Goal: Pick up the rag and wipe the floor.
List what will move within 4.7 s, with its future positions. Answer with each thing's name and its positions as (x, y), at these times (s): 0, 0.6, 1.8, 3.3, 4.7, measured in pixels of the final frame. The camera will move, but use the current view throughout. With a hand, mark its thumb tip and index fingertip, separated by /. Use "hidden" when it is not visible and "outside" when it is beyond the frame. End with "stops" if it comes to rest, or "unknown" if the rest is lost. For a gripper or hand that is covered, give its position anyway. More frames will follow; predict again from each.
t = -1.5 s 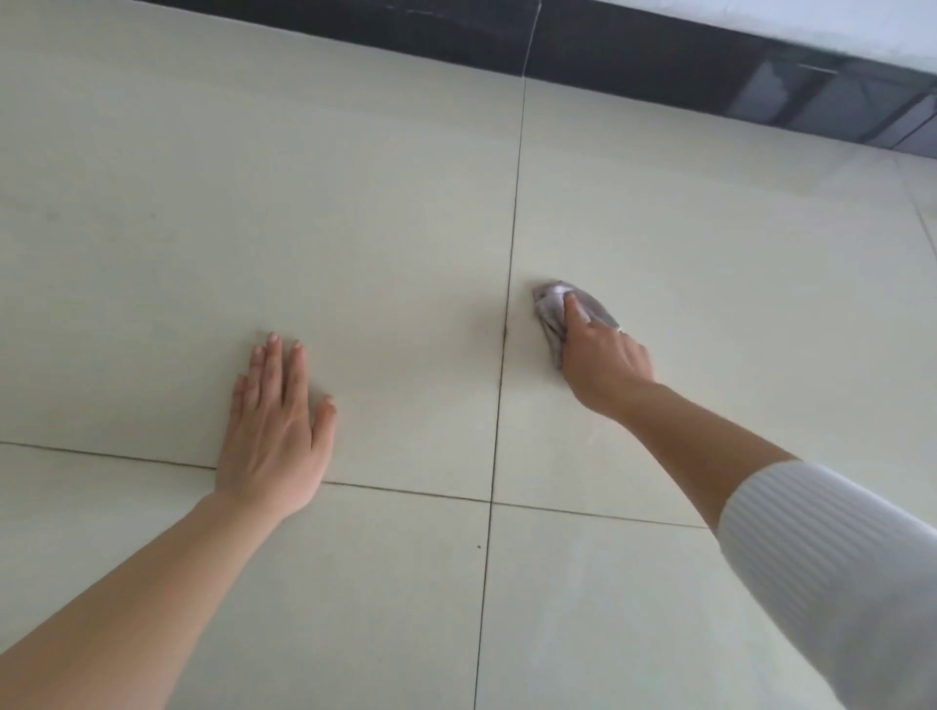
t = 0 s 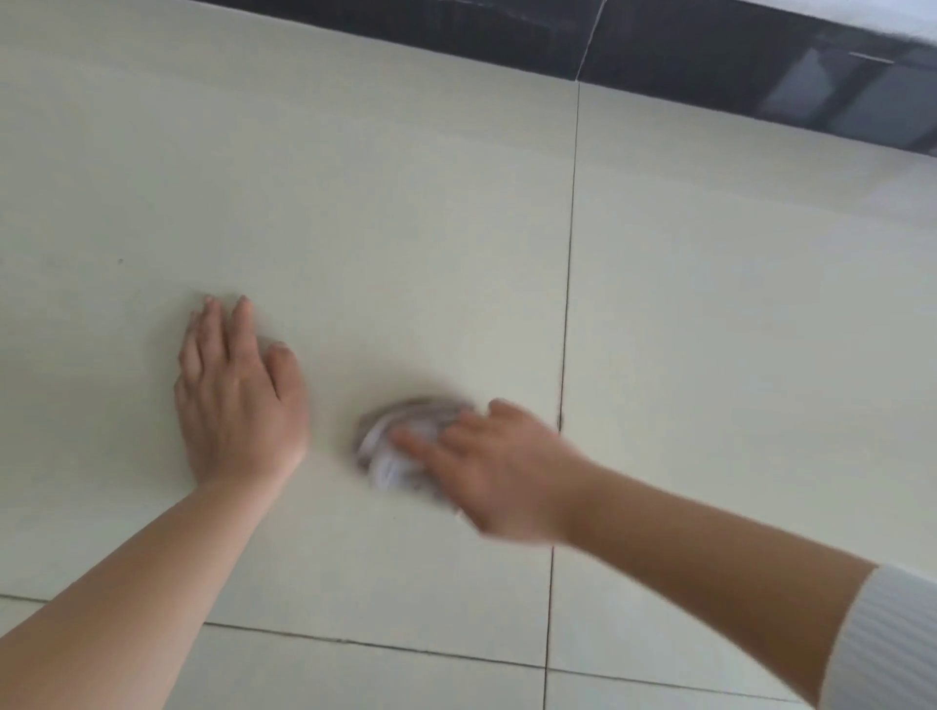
gray cloth rag: (414, 447) (440, 276) (391, 294) (258, 685) (626, 626)
left hand: (268, 346)/(233, 303) (278, 349)/(236, 306) (287, 352)/(238, 309) (186, 517)/(197, 432) outside/(96, 553)
right hand: (468, 484)/(420, 427) (455, 302)/(438, 253) (419, 311)/(390, 291) outside/(254, 606) (619, 654)/(633, 577)

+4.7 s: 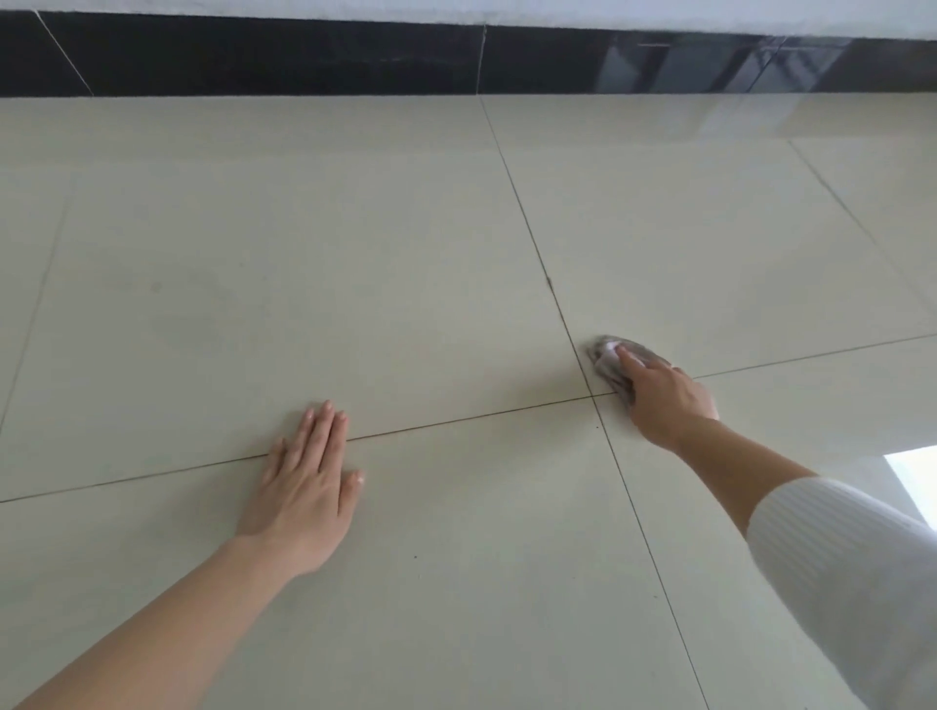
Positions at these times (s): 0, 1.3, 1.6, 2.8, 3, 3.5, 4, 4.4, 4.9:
gray cloth rag: (624, 366) (537, 468) (493, 454) (356, 366) (232, 557) (381, 281) (196, 408) (318, 219) (216, 326)
left hand: (349, 468)/(326, 406) (314, 475)/(282, 429) (313, 474)/(281, 423) (179, 519)/(132, 473) (135, 502)/(92, 467) (99, 398)/(71, 367) (80, 384)/(63, 359) stops
right hand: (625, 378)/(618, 342) (569, 513)/(527, 457) (526, 483)/(482, 436) (353, 382)/(345, 340) (285, 608)/(218, 566) (378, 286)/(373, 251) (234, 438)/(184, 410) (314, 229)/(321, 203) (252, 333)/(209, 320)

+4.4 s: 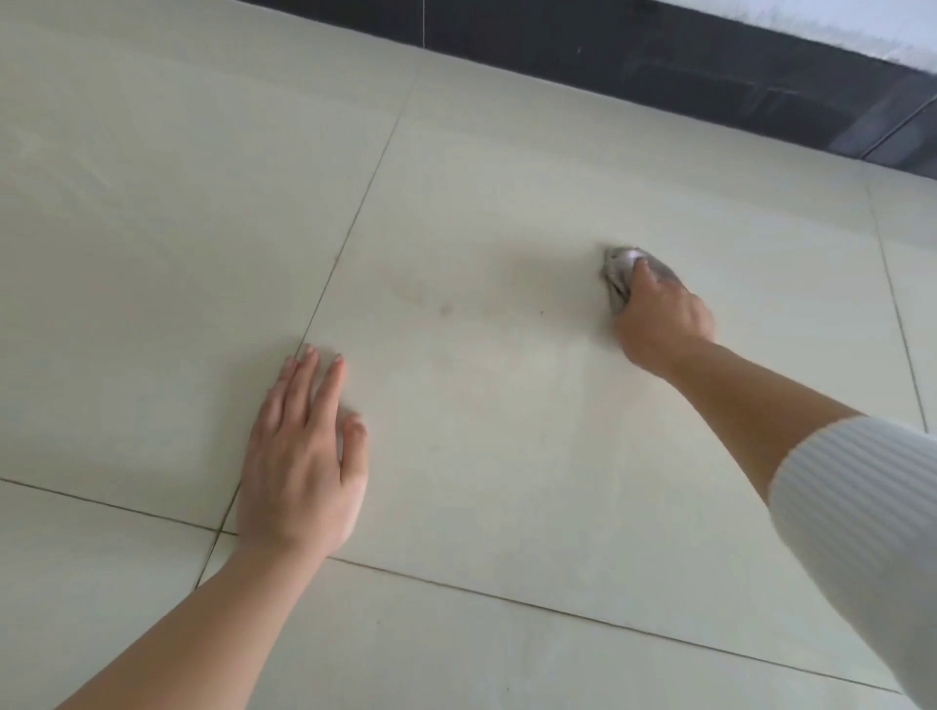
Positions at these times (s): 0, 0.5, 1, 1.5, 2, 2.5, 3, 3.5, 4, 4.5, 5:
gray cloth rag: (635, 278) (493, 383) (502, 182) (519, 175) (386, 326) (606, 503) (564, 586) (896, 685) outside outside outside
left hand: (348, 412)/(330, 362) (342, 412)/(329, 363) (340, 412)/(330, 363) (339, 413)/(327, 363) (344, 420)/(332, 368) (344, 419)/(330, 364) (330, 592)/(326, 517) outside/(351, 658) outside/(315, 681) outside/(351, 646) outside/(228, 685)
right hand: (631, 291)/(643, 257) (535, 411)/(486, 371) (497, 199)/(497, 182) (504, 185)/(509, 177) (397, 339)/(363, 304) (640, 542)/(597, 465) (574, 638)/(551, 563) (891, 696)/(875, 651) outside outside outside

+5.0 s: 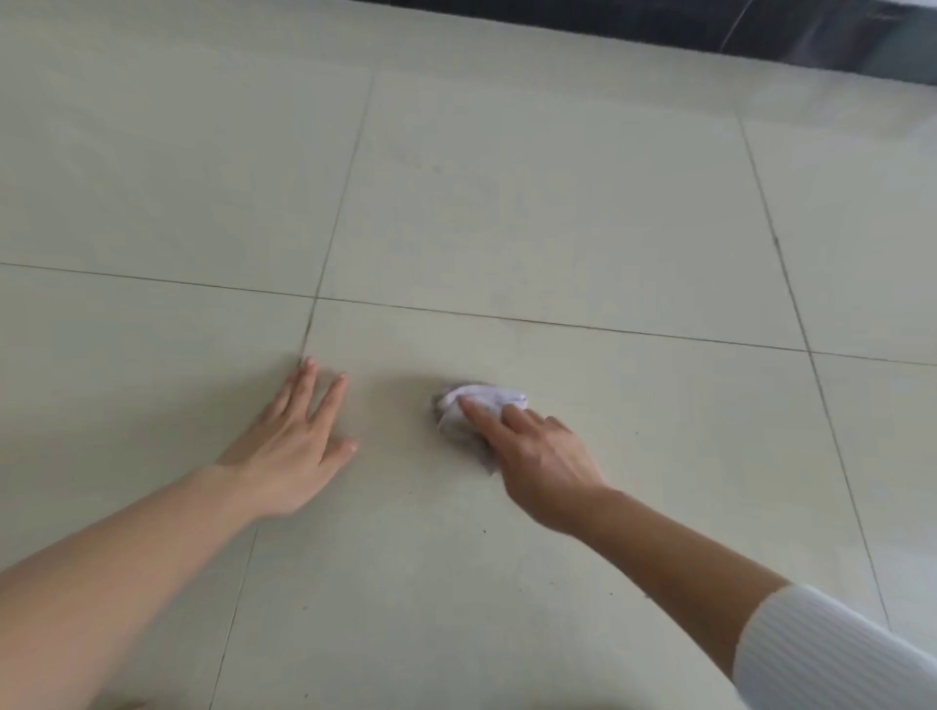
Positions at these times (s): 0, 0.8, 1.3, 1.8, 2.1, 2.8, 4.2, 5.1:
gray cloth rag: (476, 419) (376, 416) (396, 311) (427, 251) (284, 319) (275, 242) (177, 105) (8, 97)
left hand: (357, 428)/(338, 364) (214, 474)/(192, 411) (209, 402)/(198, 347) (126, 311)/(101, 261) (108, 291)/(101, 262) (112, 272)/(80, 229) outside outside
right hand: (507, 452)/(465, 398) (416, 461)/(376, 413) (393, 330)/(397, 280) (428, 256)/(439, 221) (300, 361)/(289, 308) (283, 264)/(271, 205) (170, 115)/(171, 88) (23, 108)/outside

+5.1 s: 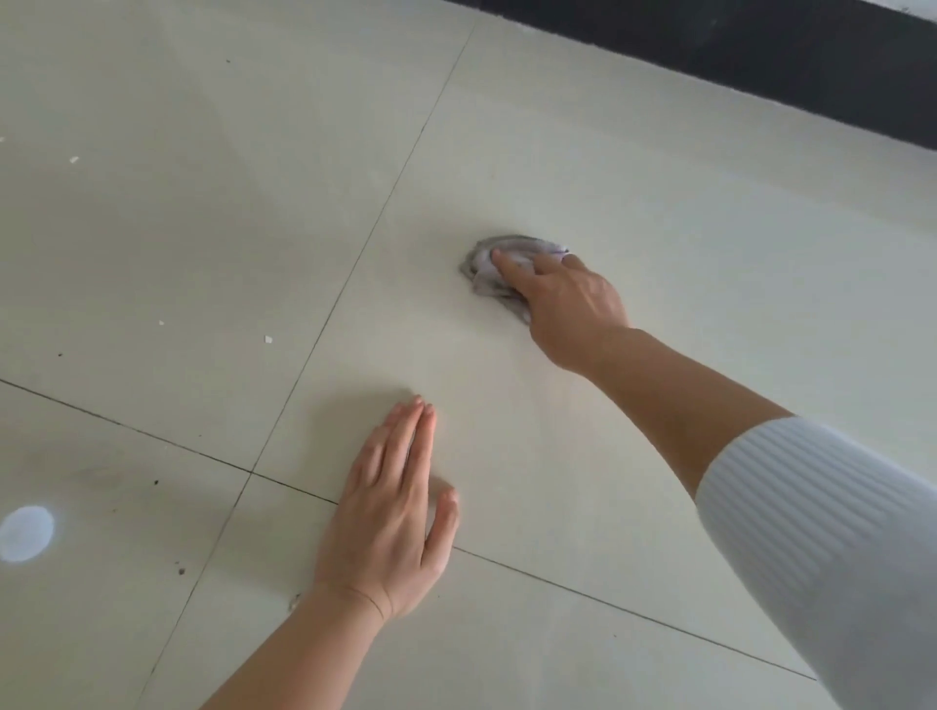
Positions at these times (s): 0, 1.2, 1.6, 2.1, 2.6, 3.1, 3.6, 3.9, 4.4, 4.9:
gray cloth rag: (511, 271) (735, 435) outside (842, 620) outside outside outside outside (395, 682) outside
left hand: (446, 487)/(423, 414) (448, 484)/(423, 410) (463, 561)/(440, 480) outside/(412, 592) outside/(405, 623) outside/(392, 648) outside/(369, 655) outside/(240, 698) outside outside
right hand: (527, 290)/(496, 235) (733, 459)/(726, 398) outside/(605, 709) (826, 654)/(828, 587) outside outside outside outside outside/(373, 645) outside

